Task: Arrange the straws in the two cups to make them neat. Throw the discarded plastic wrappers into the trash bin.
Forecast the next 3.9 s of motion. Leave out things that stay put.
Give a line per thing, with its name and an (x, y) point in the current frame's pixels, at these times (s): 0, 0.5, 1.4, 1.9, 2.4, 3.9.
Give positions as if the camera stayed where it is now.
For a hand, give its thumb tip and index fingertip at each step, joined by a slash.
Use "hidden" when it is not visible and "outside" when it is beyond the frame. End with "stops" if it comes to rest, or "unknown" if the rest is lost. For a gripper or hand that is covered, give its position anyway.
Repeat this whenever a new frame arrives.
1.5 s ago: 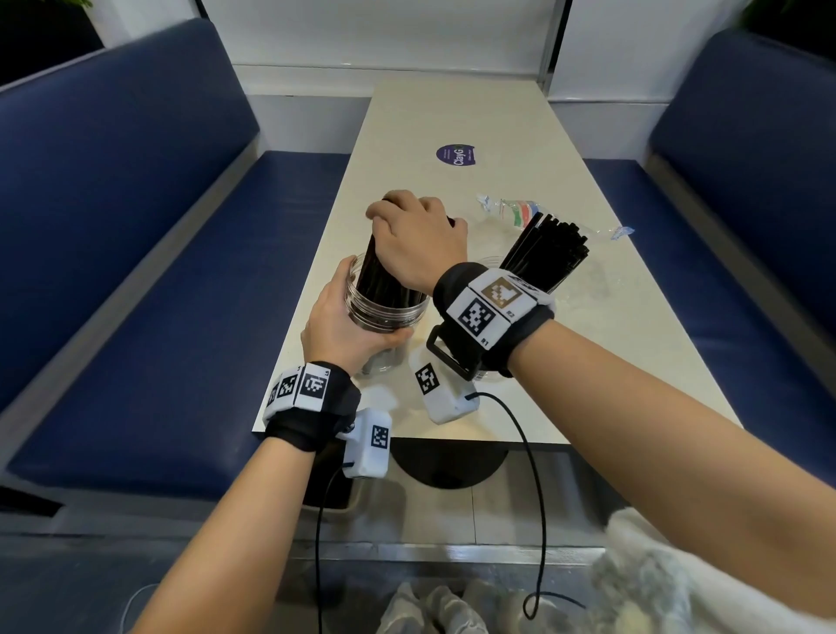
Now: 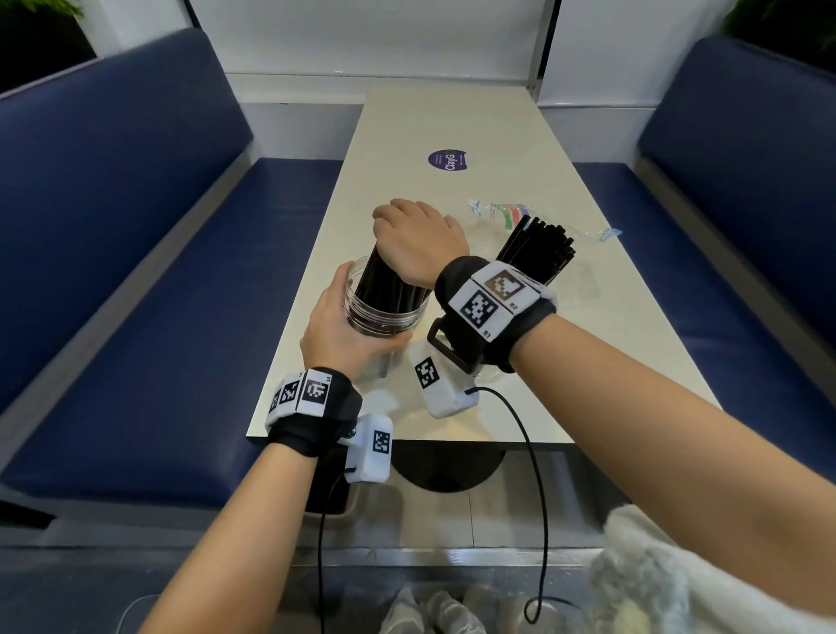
clear plastic cup: (384, 329) (375, 329) (378, 328) (382, 328) (384, 328) (403, 324)
thick bunch of black straws: (388, 282) (373, 281) (376, 281) (383, 280) (384, 279) (401, 265)
left hand: (411, 330)/(355, 263) (405, 325)/(348, 270) (408, 324)/(345, 267) (412, 322)/(352, 266) (417, 324)/(355, 267) (647, 378)/(641, 355)
right hand: (387, 221)/(376, 221) (359, 223)/(358, 215) (355, 217)/(349, 222) (364, 221)/(362, 221) (369, 218)/(361, 215) (642, 253)/(652, 209)

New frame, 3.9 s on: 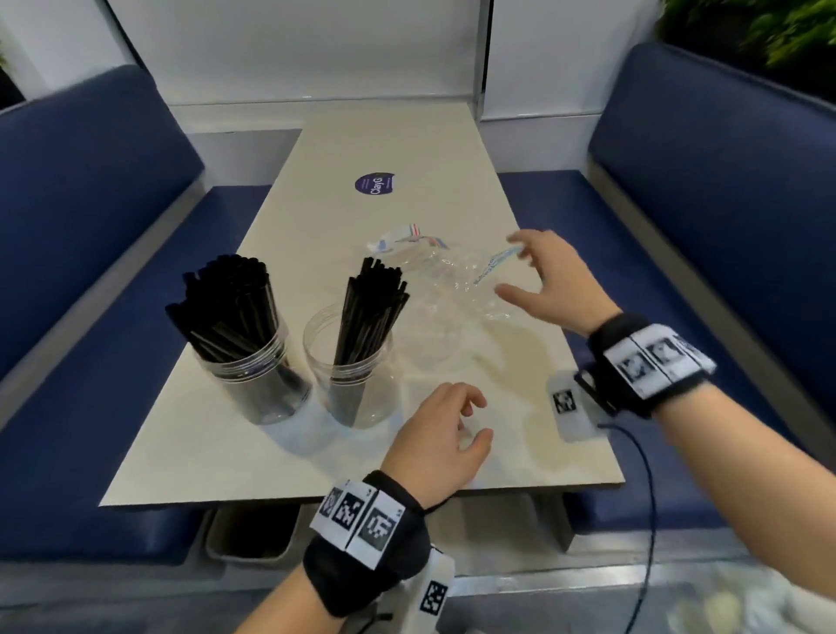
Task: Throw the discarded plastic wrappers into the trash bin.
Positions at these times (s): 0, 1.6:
clear printed plastic wrapper: (441, 277) (588, 368)
left hand: (491, 425)/(491, 398) (593, 373)/(574, 322)
right hand: (495, 289)/(507, 241) (603, 418)/(627, 330)

